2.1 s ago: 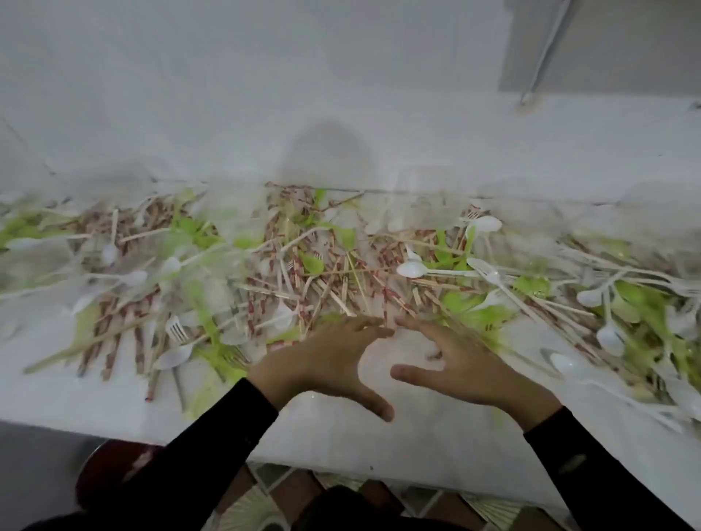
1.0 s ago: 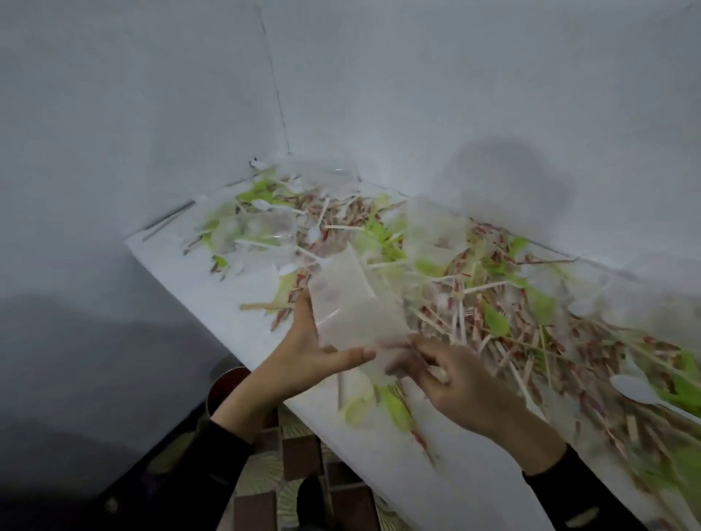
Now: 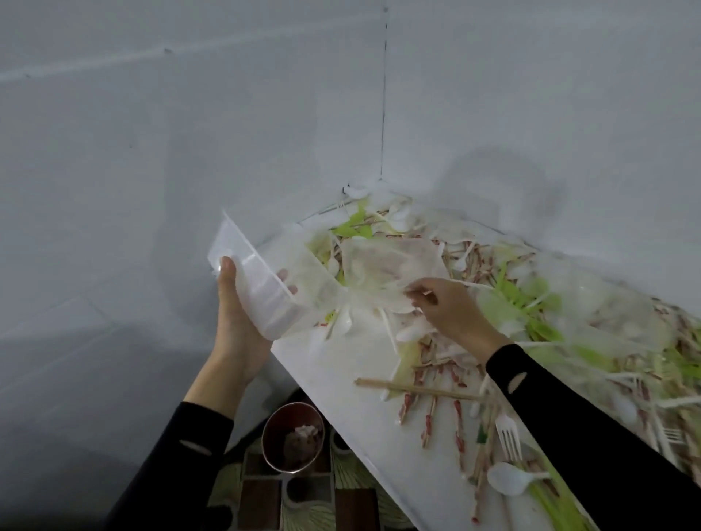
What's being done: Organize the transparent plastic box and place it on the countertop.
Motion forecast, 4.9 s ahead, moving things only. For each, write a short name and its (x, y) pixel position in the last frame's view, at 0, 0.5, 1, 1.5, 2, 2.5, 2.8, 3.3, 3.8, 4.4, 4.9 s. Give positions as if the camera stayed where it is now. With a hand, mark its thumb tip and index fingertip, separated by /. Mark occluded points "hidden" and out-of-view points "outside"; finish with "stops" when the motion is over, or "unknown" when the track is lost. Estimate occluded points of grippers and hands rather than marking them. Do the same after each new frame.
stack of clear plastic boxes: (274, 276) (417, 283) (482, 277) (505, 251) (542, 256) (545, 254) (550, 252) (590, 270) outside outside hidden
clear plastic box: (392, 274) (457, 239) hidden hidden hidden hidden hidden hidden hidden hidden hidden
clear plastic box: (444, 228) (444, 228) (444, 228) (444, 228) (444, 228) (454, 200) (467, 196) (566, 252) hidden hidden hidden
clear plastic box: (613, 312) (613, 312) (613, 312) (613, 312) (613, 312) (613, 312) (608, 309) (598, 304) (589, 299) outside hidden
left hand: (225, 261)/(271, 268) (388, 244)/(423, 262) (440, 248)/(477, 271) (472, 221)/(502, 233) (468, 204)/(461, 195) (452, 238)/(439, 200) (461, 224)/(446, 185) (572, 225)/(558, 233) (591, 312)/(567, 322) outside outside
right hand: (415, 294)/(407, 293) (491, 280)/(475, 282) (570, 293)/(544, 266) (537, 272)/(558, 245) (557, 269)/(552, 265) (564, 270)/(559, 261) (570, 263)/(563, 256) (625, 271)/(623, 262) outside outside unknown

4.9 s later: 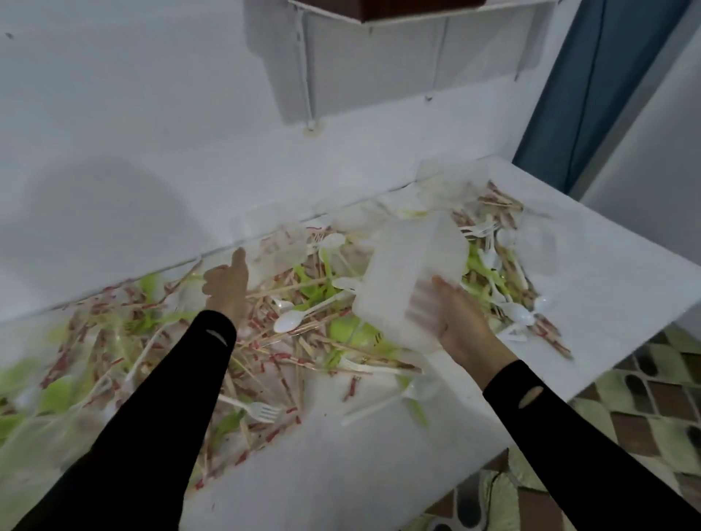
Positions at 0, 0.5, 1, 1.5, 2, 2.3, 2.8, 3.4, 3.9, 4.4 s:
stack of clear plastic boxes: (411, 280) (406, 289) (346, 281) (373, 239) (523, 194) (591, 185) (601, 202) (528, 200) (537, 199) (580, 164)
clear plastic box: (268, 235) (268, 238) (233, 225) (344, 229) hidden hidden hidden hidden hidden hidden
clear plastic box: (545, 246) (545, 246) (545, 246) (545, 246) (545, 246) (534, 239) (514, 225) hidden hidden hidden
clear plastic box: (350, 219) (350, 219) (350, 219) (350, 219) (350, 219) (350, 219) (350, 219) (367, 228) (433, 190) (527, 177)
left hand: (238, 246)/(222, 271) (254, 249)/(254, 251) (207, 256)/(203, 230) (326, 233)/(310, 206) (504, 181)/(495, 173) (540, 191)/(536, 198) (555, 207)/(546, 216) (380, 202)/(365, 232) (437, 197)/(443, 199) (576, 177)/(559, 171)
right hand: (432, 277)/(422, 273) (432, 285)/(424, 281) (372, 274)/(363, 269) (386, 252)/(364, 243) (506, 212)/(495, 211) (585, 201)/(581, 197) (597, 216)/(591, 216) (525, 217)/(519, 215) (530, 211)/(541, 211) (566, 175)/(559, 176)

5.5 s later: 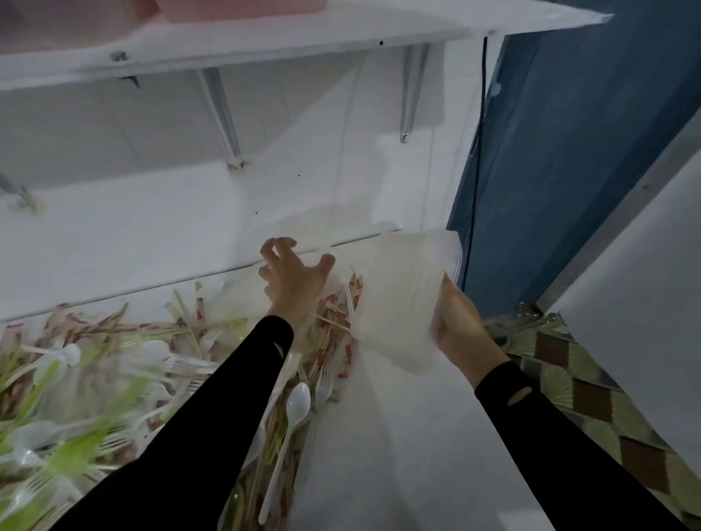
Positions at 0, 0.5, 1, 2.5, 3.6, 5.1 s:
stack of clear plastic boxes: (405, 296) (365, 245) (395, 227) (366, 237) stops
left hand: (328, 257)/(296, 245) (312, 228)/(334, 231) (380, 303)/(379, 292) (224, 285)/(223, 287) outside outside
right hand: (431, 264)/(417, 273) (390, 247)/(387, 240) (428, 251)/(423, 232) (341, 293)/(345, 283) outside outside

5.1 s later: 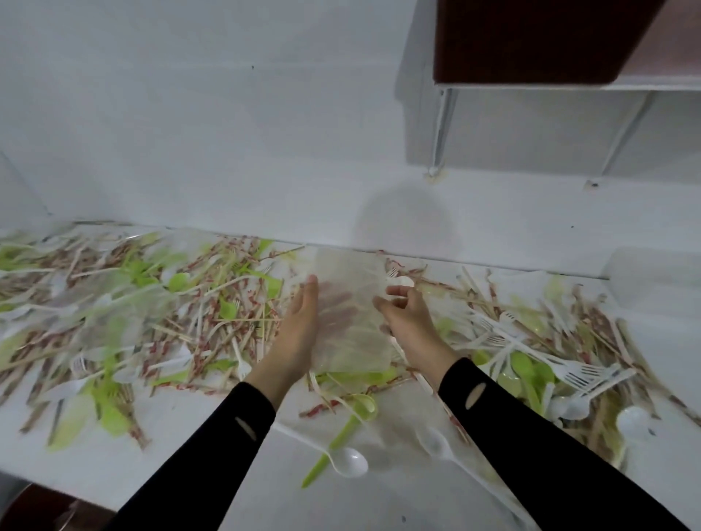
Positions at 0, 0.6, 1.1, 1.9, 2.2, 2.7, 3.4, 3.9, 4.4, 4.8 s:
stack of clear plastic lids: (350, 310) (341, 305) (333, 313) (259, 325) (202, 308) (55, 320) outside outside (89, 296) (156, 279)
clear plastic lid: hidden (430, 308) (426, 307) (399, 237) (233, 256) hidden hidden hidden hidden hidden
left hand: (312, 276)/(334, 285) (329, 291)/(321, 290) (290, 293)/(311, 299) (216, 303)/(241, 308) (168, 284)/(191, 289) (15, 290)/(42, 292) outside outside (67, 272)/(98, 279) (149, 269)/(156, 265)
right hand: (375, 297)/(384, 291) (443, 316)/(468, 304) (463, 320)/(460, 322) (413, 249)/(430, 221) (232, 210)/(226, 202) (60, 259)/(59, 260) (98, 290)/(114, 284) (140, 281)/(130, 283) (125, 279)/(100, 273) (261, 269)/(260, 260)

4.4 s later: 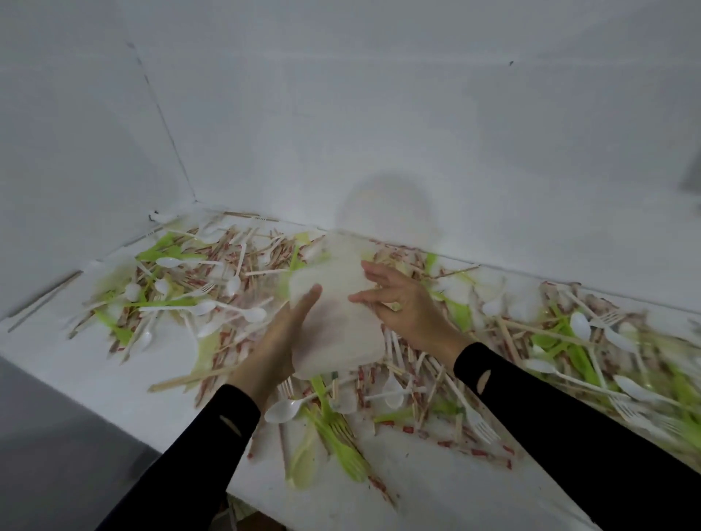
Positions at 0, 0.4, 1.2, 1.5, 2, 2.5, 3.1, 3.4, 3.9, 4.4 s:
stack of clear plastic lids: (335, 317) (383, 302) (341, 315) (280, 289) (163, 295) (170, 286) (206, 276) (220, 267) (228, 272) (215, 266)
clear plastic lid: hidden hidden (444, 264) (284, 291) hidden hidden hidden hidden hidden hidden
clear plastic lid: hidden hidden hidden hidden (257, 293) (249, 268) (215, 285) hidden hidden hidden
clear plastic lid: hidden hidden hidden hidden hidden hidden (315, 245) (315, 245) (290, 236) (204, 253)
left hand: (317, 289)/(334, 297) (382, 290)/(379, 284) (301, 293)/(328, 300) (266, 274)/(276, 280) (143, 283)/(154, 283) (153, 275)/(165, 275) (206, 266)/(209, 263) (215, 251)/(215, 253) (208, 245)/(222, 256) (215, 253)/(221, 255)
right hand: (371, 303)/(352, 295) (478, 298)/(467, 286) (433, 267)/(436, 268) (263, 324)/(267, 325) (253, 304)/(272, 337) (271, 275)/(267, 278) (229, 281)/(238, 272) (286, 259)/(293, 263) (307, 245)/(312, 243) (214, 274)/(218, 267)

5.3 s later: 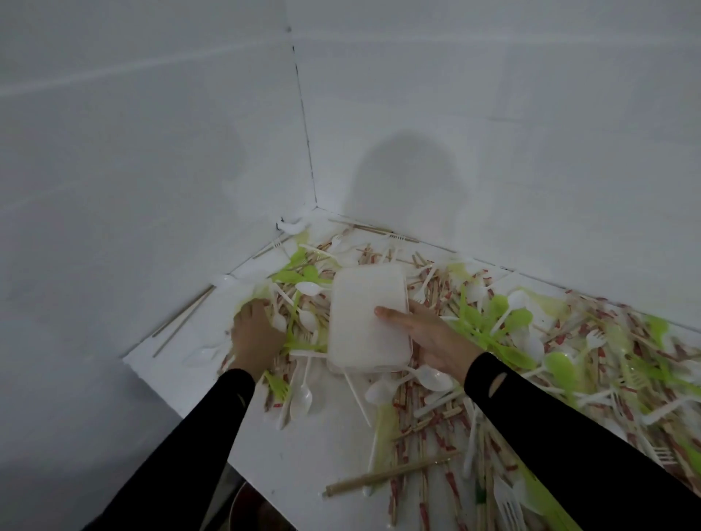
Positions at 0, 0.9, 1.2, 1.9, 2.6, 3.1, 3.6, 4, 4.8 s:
stack of clear plastic lids: (369, 315) (386, 292) (397, 281) (413, 274) (435, 271) (547, 301) outside outside hidden
clear plastic lid: (250, 307) (365, 270) (381, 288) hidden hidden hidden hidden hidden hidden
clear plastic lid: hidden hidden hidden (337, 240) (346, 243) (518, 233) outside hidden hidden
left hand: (280, 328)/(266, 306) (360, 288)/(360, 280) (417, 280)/(416, 285) (328, 239)/(322, 237) (329, 220)/(330, 218) (487, 218)/(481, 212) outside outside unknown
right hand: (374, 310)/(376, 299) (398, 272)/(403, 279) (421, 255)/(433, 272) (433, 255)/(434, 260) (454, 255)/(454, 253) (585, 290)/(583, 285) outside unknown

